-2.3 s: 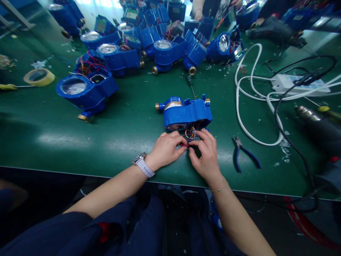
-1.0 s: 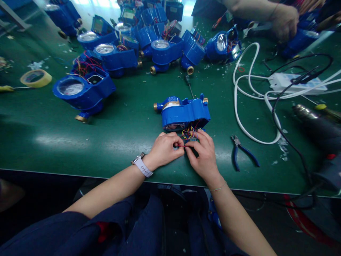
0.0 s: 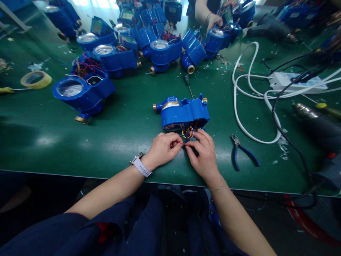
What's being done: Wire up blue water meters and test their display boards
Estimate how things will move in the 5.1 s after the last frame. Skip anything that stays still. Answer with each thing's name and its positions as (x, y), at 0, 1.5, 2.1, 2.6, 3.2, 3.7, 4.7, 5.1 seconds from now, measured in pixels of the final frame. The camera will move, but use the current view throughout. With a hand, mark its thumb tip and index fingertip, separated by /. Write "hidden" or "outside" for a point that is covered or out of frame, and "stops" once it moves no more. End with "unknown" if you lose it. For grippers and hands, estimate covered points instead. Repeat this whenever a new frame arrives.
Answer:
green LCD display board in blue tray: (191, 142) (191, 141) (191, 141) (191, 141) (192, 147) (183, 148) (183, 153) (183, 154)
protective screen film with yellow tab: hidden hidden hidden hidden (201, 148) (188, 155) (191, 160) (190, 160)
left hand: (181, 143)/(181, 146) (183, 146)/(182, 147) (183, 147)/(183, 146) (182, 144)/(181, 146) (185, 152)/(186, 139) (178, 152)/(183, 135) (176, 140)/(186, 145) (173, 133)/(185, 142)
right hand: (187, 146)/(186, 146) (186, 145)/(185, 146) (188, 145)/(186, 145) (197, 144)/(192, 141) (191, 161)/(204, 145) (189, 157)/(193, 145) (190, 162)/(194, 148) (190, 164)/(194, 149)

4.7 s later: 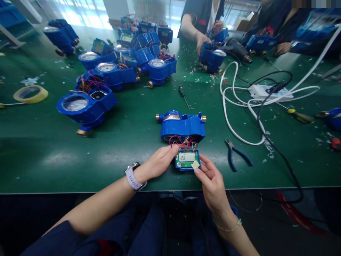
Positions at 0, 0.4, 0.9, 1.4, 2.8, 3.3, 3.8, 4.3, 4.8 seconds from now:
green LCD display board in blue tray: (187, 159) (186, 160) (184, 160) (184, 159) (185, 159) (185, 159) (187, 160) (197, 155) (194, 156)
protective screen film with yellow tab: (196, 165) (194, 166) (192, 165) (193, 163) (192, 164) (189, 169) (191, 190) stops
left hand: (180, 147)/(188, 151) (176, 141)/(187, 148) (175, 141)/(186, 150) (175, 143)/(186, 149) (184, 155)/(187, 149) (184, 158)/(187, 149) (184, 153)/(188, 149) (190, 160)/(196, 148) (181, 134)/(181, 131)
right hand: (194, 166)/(195, 153) (194, 169)/(196, 154) (192, 166)/(191, 164) (192, 163)/(193, 162) (192, 165)/(195, 166) (188, 172)/(187, 175) (193, 177)/(191, 177) (202, 156)/(207, 155) (200, 159)/(205, 153)

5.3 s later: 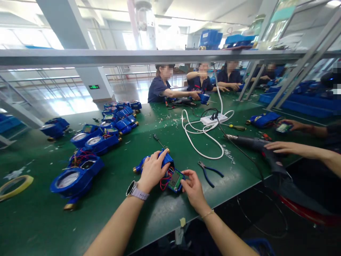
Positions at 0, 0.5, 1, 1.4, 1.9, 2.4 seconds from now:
blue water meter with brass fittings: (156, 163) (149, 163) stops
green LCD display board in blue tray: (176, 181) (174, 167) (172, 164) (173, 168) (172, 170) (172, 178)
left hand: (167, 162)/(167, 149) (170, 171)/(176, 159) (172, 178)/(169, 162) (174, 174)/(170, 156) (166, 177)/(168, 166) (163, 181)/(163, 190)
right hand: (180, 179)/(183, 174) (180, 169)/(182, 159) (172, 168)/(169, 157) (175, 174)/(176, 164) (176, 174)/(174, 164) (174, 178)/(178, 175)

